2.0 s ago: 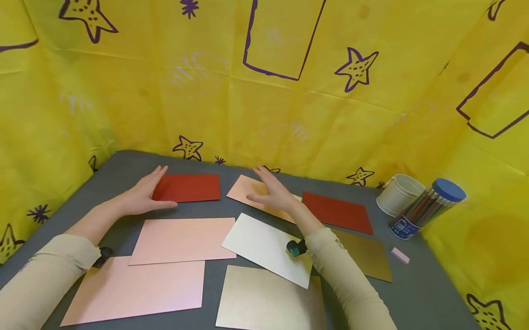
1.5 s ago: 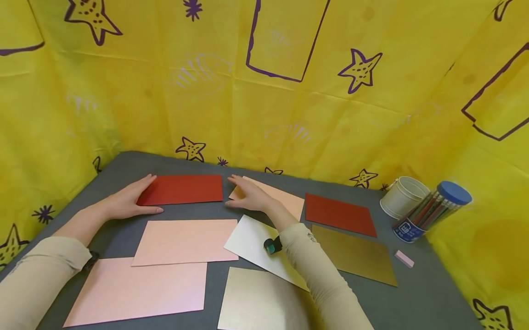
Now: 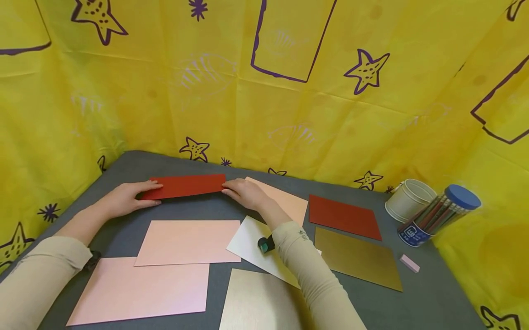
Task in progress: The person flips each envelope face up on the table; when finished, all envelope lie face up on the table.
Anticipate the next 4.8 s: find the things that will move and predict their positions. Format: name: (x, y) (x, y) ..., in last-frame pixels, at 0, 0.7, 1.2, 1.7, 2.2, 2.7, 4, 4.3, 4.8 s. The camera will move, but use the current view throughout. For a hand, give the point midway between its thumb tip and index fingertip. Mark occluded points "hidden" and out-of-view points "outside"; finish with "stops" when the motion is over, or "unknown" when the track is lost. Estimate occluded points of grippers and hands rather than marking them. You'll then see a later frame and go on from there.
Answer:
large red envelope: (184, 187) (179, 181) (178, 174) (172, 176) stops
left hand: (154, 195) (142, 183) (135, 180) (126, 180) (126, 180) (131, 184) (237, 199) stops
right hand: (218, 191) (214, 187) (210, 191) (202, 191) (202, 193) (208, 193) (290, 217) stops

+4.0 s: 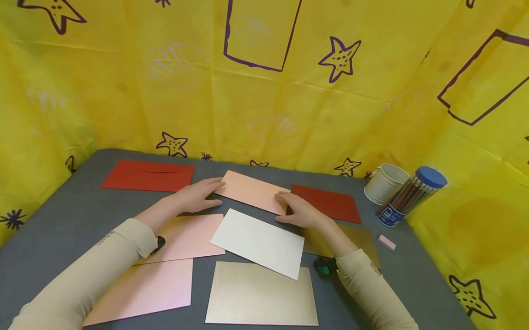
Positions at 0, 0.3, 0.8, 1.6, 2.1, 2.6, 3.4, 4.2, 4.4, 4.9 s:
small pink envelope: (253, 192) (253, 192) (254, 192) (255, 188) (254, 185) (249, 185) (244, 180) (234, 183) stops
left hand: (219, 194) (220, 193) (219, 192) (220, 189) (218, 181) (212, 181) (205, 185) (195, 186) stops
right hand: (272, 208) (277, 208) (275, 208) (278, 205) (281, 193) (280, 186) (272, 195) (264, 193) stops

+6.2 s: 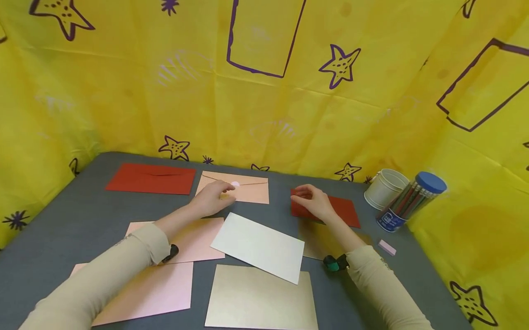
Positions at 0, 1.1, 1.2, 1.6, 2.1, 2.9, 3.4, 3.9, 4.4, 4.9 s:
small dark red envelope: (326, 208) (317, 206) (313, 206) (311, 205) (311, 205) (319, 200) (316, 196) (314, 195) (309, 193) (307, 195)
left hand: (230, 195) (289, 212) (287, 211) (284, 210) (284, 210) (285, 198) (281, 188) (277, 197) (276, 194) (276, 199)
right hand: (292, 195) (331, 216) (329, 216) (329, 216) (329, 216) (337, 208) (340, 206) (334, 206) stops

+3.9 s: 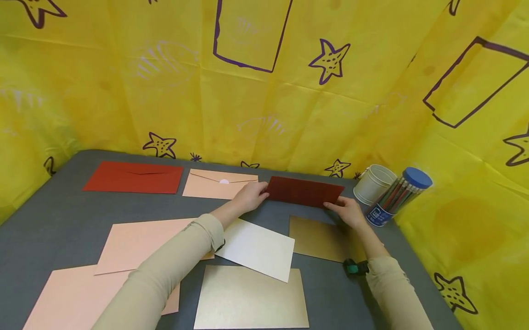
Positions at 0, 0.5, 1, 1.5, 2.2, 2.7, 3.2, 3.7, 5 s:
small dark red envelope: (304, 192) (299, 190) (298, 192) (297, 193) stops
large pink envelope: (153, 242) (153, 242) (153, 242) (153, 242) (153, 242) (153, 242) (147, 240) (149, 241) (140, 233)
white envelope: (250, 245) (250, 245) (250, 245) (250, 245) (250, 245) (250, 245) (250, 245) (264, 245) (263, 245)
left hand: (267, 195) (266, 192) (266, 196) (266, 202) (248, 203) (188, 229) (135, 253) (127, 254) (102, 244)
right hand: (324, 203) (326, 201) (325, 201) (325, 202) (298, 199) (231, 223) (194, 253) (206, 250) (191, 235)

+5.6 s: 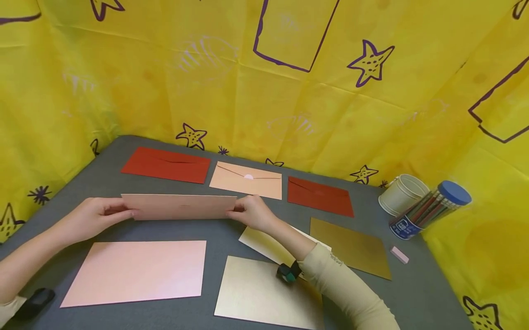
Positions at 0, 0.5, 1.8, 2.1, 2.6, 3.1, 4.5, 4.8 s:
large pink envelope: (179, 207) (164, 199) (147, 204) stops
left hand: (129, 216) (109, 203) (84, 205) (86, 206) (112, 201) (200, 218) (254, 236) (253, 236)
right hand: (221, 217) (204, 219) (185, 221) (184, 221) (194, 219) (239, 221) (303, 263) (303, 264)

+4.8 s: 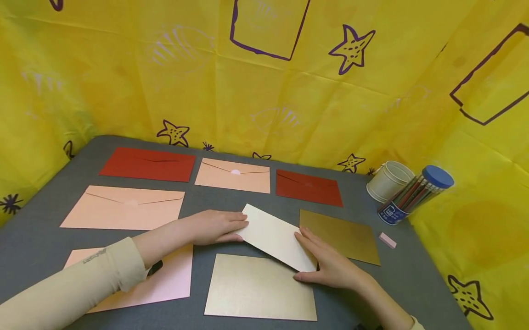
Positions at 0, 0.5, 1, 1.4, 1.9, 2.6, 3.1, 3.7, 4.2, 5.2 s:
white envelope: (275, 237) (276, 231) (263, 224) (257, 215) (236, 214) (228, 215) stops
left hand: (241, 233) (237, 226) (217, 219) (209, 219) (190, 218) (183, 217) (182, 217) (204, 219) (266, 240) (303, 238)
right hand: (292, 257) (293, 248) (287, 242) (281, 229) (269, 228) (265, 230) (264, 231) (270, 231) (310, 231) (352, 247)

